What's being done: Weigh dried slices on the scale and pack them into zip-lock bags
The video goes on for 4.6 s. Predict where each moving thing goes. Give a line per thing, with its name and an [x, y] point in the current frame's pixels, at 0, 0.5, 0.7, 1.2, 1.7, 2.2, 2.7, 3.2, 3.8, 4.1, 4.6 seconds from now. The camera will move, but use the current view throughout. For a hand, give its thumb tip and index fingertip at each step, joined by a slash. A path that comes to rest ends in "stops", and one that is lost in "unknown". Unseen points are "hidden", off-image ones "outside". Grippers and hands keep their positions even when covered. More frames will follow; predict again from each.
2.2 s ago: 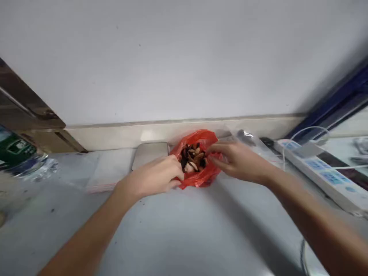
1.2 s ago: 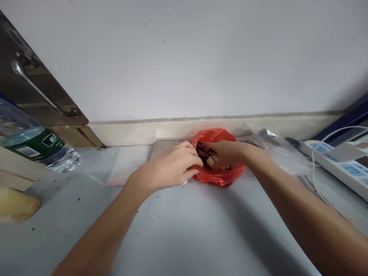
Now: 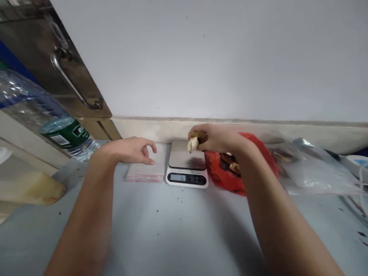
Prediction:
handful of pale and brown dried slices: [196, 141] [184, 154] [185, 151] [193, 149] [188, 149] [188, 153] stops
clear zip-lock bag: hidden hidden hidden hidden hidden [147, 164] [146, 160] [152, 148] [173, 144] [160, 142] [160, 146]
left hand: [156, 163]/[154, 155] [165, 165]/[166, 154] [165, 164]/[166, 154] [163, 162]/[165, 153] [165, 163]/[166, 153] [146, 174]/[155, 168] [140, 158]/[149, 156] [150, 144]/[155, 139] [183, 161]/[183, 117] [170, 157]/[166, 126] [167, 158]/[165, 133]
right hand: [202, 150]/[190, 145] [192, 161]/[181, 146] [193, 157]/[184, 145] [203, 140]/[192, 136] [193, 152]/[188, 151] [199, 149]/[194, 143] [205, 151]/[197, 144] [202, 148]/[195, 144] [170, 136]/[184, 146] [188, 132]/[187, 134] [198, 149]/[184, 146]

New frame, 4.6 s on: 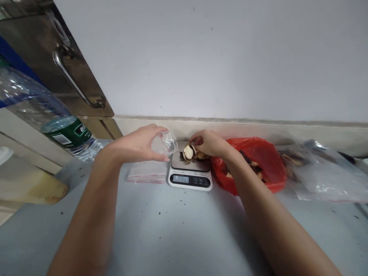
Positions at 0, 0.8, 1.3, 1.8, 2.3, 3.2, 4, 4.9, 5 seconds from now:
handful of pale and brown dried slices: [192, 153] [192, 153] [192, 153] [192, 153] [192, 153] [192, 153] [190, 154] [189, 143] [186, 139]
clear zip-lock bag: [163, 146] [161, 148] [161, 149] [163, 150] [164, 151] [162, 151] [162, 151] [175, 151] [175, 147]
thin tan dried slice: [194, 144] [197, 138] [202, 137] [251, 139] [201, 139] [196, 150] hidden hidden hidden
left hand: [170, 158]/[168, 133] [166, 162]/[166, 135] [167, 163]/[167, 137] [167, 164]/[167, 139] [170, 165]/[169, 141] [166, 165]/[168, 142] [166, 164]/[167, 143] [184, 166]/[179, 148] [188, 160]/[182, 147]
right hand: [201, 150]/[187, 146] [198, 141]/[197, 142] [204, 138]/[202, 140] [251, 150]/[237, 153] [209, 143]/[200, 141] [208, 146]/[200, 142] [186, 143]/[193, 150] [179, 141]/[184, 137] [175, 137]/[182, 132]

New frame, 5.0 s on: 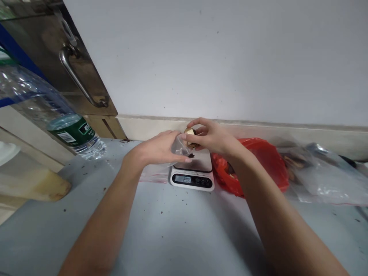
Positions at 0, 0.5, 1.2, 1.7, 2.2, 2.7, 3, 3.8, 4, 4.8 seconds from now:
handful of pale and brown dried slices: [191, 139] [186, 137] [145, 159] [163, 163] [187, 171] [198, 162] [193, 164] [196, 165] [198, 166] [196, 162]
clear zip-lock bag: [179, 147] [175, 142] [160, 147] [172, 147] [187, 150] [198, 145] [196, 149] [200, 149] [201, 151] [209, 149]
left hand: [192, 160]/[185, 147] [191, 156]/[186, 136] [168, 155]/[166, 132] [186, 158]/[185, 131] [193, 135]/[198, 125] [198, 125]/[190, 131] [199, 127]/[194, 136] [187, 130]/[183, 142] [188, 131]/[184, 144] [214, 125]/[210, 131]
right hand: [179, 137]/[186, 132] [181, 128]/[181, 128] [190, 160]/[183, 155] [181, 139]/[188, 139] [193, 128]/[219, 134] [207, 136]/[223, 140] [195, 134]/[205, 140] [217, 140]/[226, 140] [221, 139]/[228, 139] [217, 158]/[210, 150]

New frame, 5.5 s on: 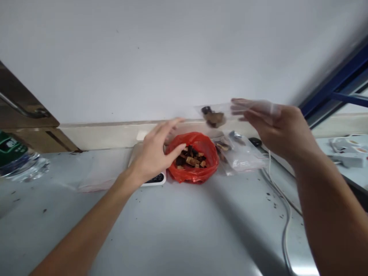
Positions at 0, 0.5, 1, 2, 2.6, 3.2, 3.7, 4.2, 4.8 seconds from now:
handful of pale and brown dried slices: [213, 117] [228, 134] stops
clear zip-lock bag: [233, 114] [240, 145] [231, 146] stops
handful of dark dried slices: hidden hidden hidden [189, 153] [156, 139] [143, 158] stops
clear zip-lock bag: hidden hidden hidden hidden hidden hidden [100, 174] [100, 174] [103, 154]
left hand: [182, 146]/[183, 123] [184, 161]/[185, 159] [164, 169]/[169, 172] [165, 170]/[169, 174] [114, 162]/[126, 150] [122, 167]/[128, 155] [115, 172]/[117, 169] [97, 185]/[111, 177] [105, 151]/[106, 138]
right hand: [238, 119]/[221, 109] [230, 138]/[221, 136] unknown

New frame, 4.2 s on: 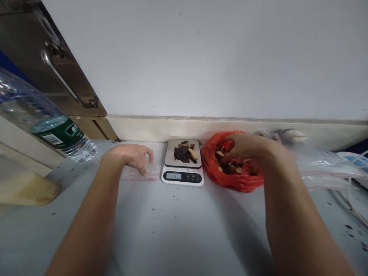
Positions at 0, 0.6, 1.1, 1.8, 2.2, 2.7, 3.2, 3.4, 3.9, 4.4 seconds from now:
handful of dark dried slices: [185, 153] [185, 153] [185, 153] [185, 153] [185, 153] [185, 153] [185, 153] [184, 153] [186, 153] [180, 140]
clear zip-lock bag: [141, 163] [149, 145] [171, 145] [152, 153] [151, 152] [154, 151] [156, 153] [154, 153] [160, 156] [169, 150]
small brown dried slice: hidden hidden hidden [184, 143] [197, 133] [200, 136] hidden hidden hidden hidden
left hand: [141, 174]/[149, 167] [153, 141]/[152, 129] [178, 166]/[178, 113] [156, 161]/[157, 135] [154, 162]/[156, 134] [156, 163]/[159, 132] [156, 163]/[158, 135] [156, 164]/[160, 137] [161, 168]/[165, 143] [176, 160]/[180, 141]
right hand: [227, 158]/[228, 155] [177, 142]/[163, 139] [168, 133]/[183, 145] [190, 145]/[184, 145] [199, 135]/[194, 136] [203, 136]/[197, 138] [208, 150]/[205, 147] [180, 154]/[185, 142] [183, 154]/[183, 152] [174, 146]/[171, 141]

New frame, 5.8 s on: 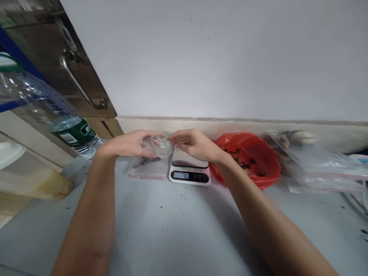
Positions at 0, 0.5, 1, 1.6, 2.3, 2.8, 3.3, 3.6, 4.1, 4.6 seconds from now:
handful of dark dried slices: [147, 159] [192, 168] [187, 156] [187, 160] [181, 161] [173, 159] [199, 163] [286, 113] [333, 136] [333, 136]
clear zip-lock bag: [155, 150] [192, 149] [194, 140] [194, 146] [189, 149] [179, 142] [213, 146] [334, 110] [331, 153] [331, 153]
left hand: [160, 156]/[165, 138] [180, 143]/[175, 135] [182, 132]/[177, 126] [185, 128]/[185, 134] [178, 129]/[172, 138] [163, 120]/[159, 129] [220, 113]/[224, 121] [252, 144]/[256, 148] [240, 166]/[235, 169] [219, 153]/[213, 155]
right hand: [179, 147]/[163, 144] [185, 133]/[192, 135] [206, 131]/[212, 127] [194, 134]/[197, 140] [196, 139]/[203, 143] [221, 134]/[222, 138] [207, 144]/[207, 149] [311, 116]/[283, 102] [310, 146]/[295, 135] [229, 172]/[227, 165]

